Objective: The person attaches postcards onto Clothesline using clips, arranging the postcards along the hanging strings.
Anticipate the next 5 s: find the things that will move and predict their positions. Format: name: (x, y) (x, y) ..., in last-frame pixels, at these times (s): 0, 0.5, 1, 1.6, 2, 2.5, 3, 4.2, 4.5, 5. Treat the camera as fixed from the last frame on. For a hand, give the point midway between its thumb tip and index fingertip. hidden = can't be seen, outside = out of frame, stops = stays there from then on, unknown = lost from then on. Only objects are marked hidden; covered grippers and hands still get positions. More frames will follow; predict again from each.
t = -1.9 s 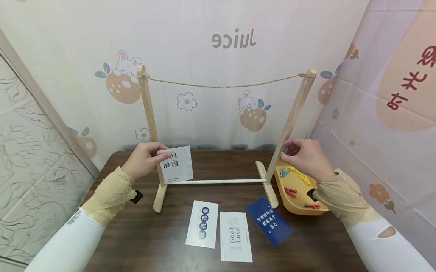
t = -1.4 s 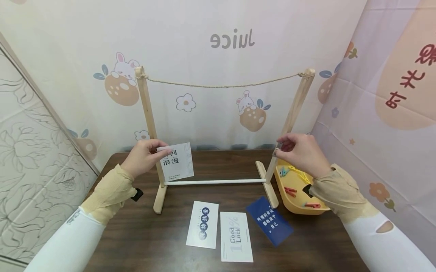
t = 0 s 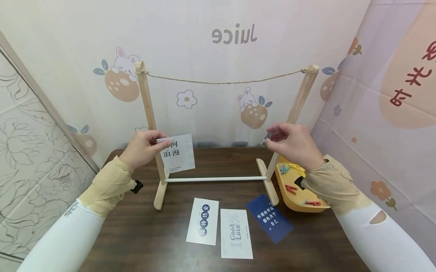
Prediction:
white postcard with black Chinese characters: (177, 153) (178, 151) (178, 149) (178, 148) (179, 147) (178, 146) (177, 145) (177, 142) stops
gray clothespin: (266, 139) (262, 135) (257, 132) (253, 131) (248, 129) (242, 129) (238, 127) (225, 119) (222, 117) (218, 114)
left hand: (176, 144) (176, 140) (176, 138) (177, 139) (178, 137) (177, 136) (177, 135) (177, 131) stops
right hand: (273, 138) (269, 135) (265, 131) (261, 129) (256, 128) (251, 127) (246, 125) (233, 117) (230, 115) (226, 112)

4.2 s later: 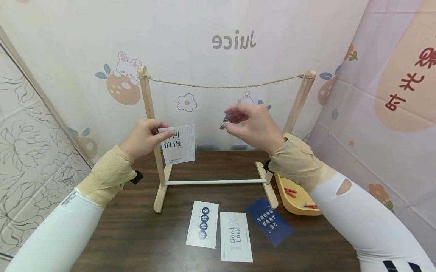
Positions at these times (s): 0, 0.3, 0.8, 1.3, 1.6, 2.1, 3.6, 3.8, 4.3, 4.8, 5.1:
white postcard with black Chinese characters: (178, 144) (178, 144) (179, 142) (178, 140) (178, 139) (179, 138) (178, 128) (177, 126) (176, 123) (175, 118) (174, 115)
gray clothespin: (225, 122) (222, 120) (218, 117) (214, 114) (213, 113) (209, 110) (198, 93) (197, 91) (191, 86) (187, 82) (183, 81)
left hand: (177, 134) (177, 133) (178, 131) (177, 130) (177, 129) (179, 127) (178, 114) (177, 113) (176, 109) (175, 104) (173, 102)
right hand: (233, 120) (230, 118) (227, 116) (223, 112) (221, 110) (217, 108) (207, 90) (206, 88) (200, 82) (196, 78) (193, 77)

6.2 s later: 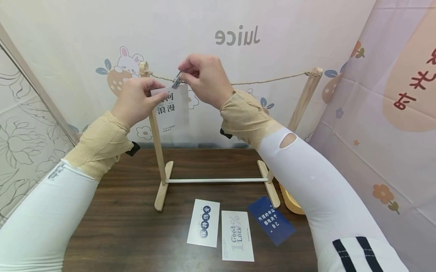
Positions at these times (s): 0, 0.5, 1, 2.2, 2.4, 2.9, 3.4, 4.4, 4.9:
left hand: (173, 91) (173, 91) (172, 91) (165, 91) (162, 90) (159, 91) (160, 96) (171, 111) (174, 119)
right hand: (186, 72) (183, 75) (181, 76) (181, 73) (181, 73) (191, 74) (203, 78) (228, 96) (234, 109)

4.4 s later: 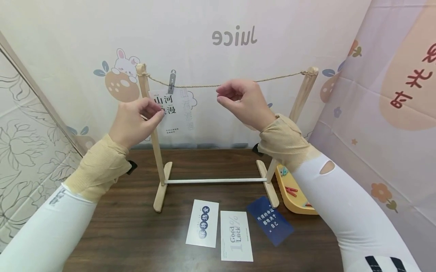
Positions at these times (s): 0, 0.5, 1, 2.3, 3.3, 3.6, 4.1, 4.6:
left hand: (167, 112) (171, 120) (174, 127) (180, 147) (189, 164) (191, 168) (195, 176) (198, 181)
right hand: (225, 96) (230, 109) (238, 118) (246, 139) (252, 151) (253, 153) (256, 158) (261, 161)

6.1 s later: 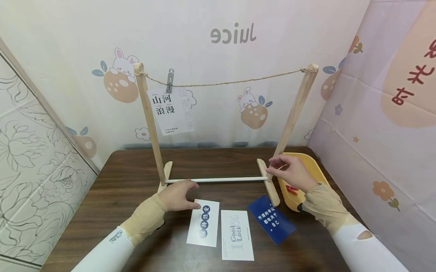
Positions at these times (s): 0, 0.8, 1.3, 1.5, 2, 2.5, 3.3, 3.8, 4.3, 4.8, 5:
left hand: (205, 199) (207, 206) (207, 208) (207, 209) (205, 212) stops
right hand: (275, 167) (283, 171) (288, 171) (290, 171) (292, 174) (298, 178) (301, 185) (304, 187) (304, 190) stops

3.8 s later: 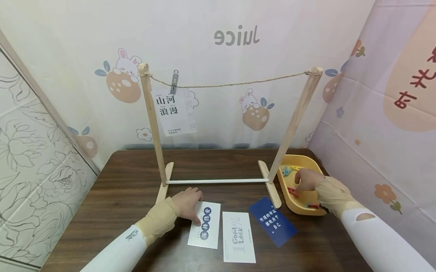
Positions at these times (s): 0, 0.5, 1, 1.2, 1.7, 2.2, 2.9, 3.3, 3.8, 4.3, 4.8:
white postcard with blue circles: (204, 224) (204, 224) (204, 224) (205, 224) (204, 223) (204, 219) (204, 215) (205, 213) (206, 211) (206, 207) (205, 198)
red clothespin: (294, 192) (293, 192) (292, 191) (293, 190) (292, 188) (293, 184) (296, 174) (297, 173) (297, 172) (298, 169) (297, 167)
left hand: (207, 216) (207, 215) (207, 216) (207, 215) (207, 213) (206, 206) (206, 196) (207, 196) (208, 196) (208, 192) (206, 185)
right hand: (305, 190) (305, 192) (303, 193) (303, 193) (306, 190) (309, 187) (305, 177) (306, 175) (304, 173) (303, 171) (303, 167)

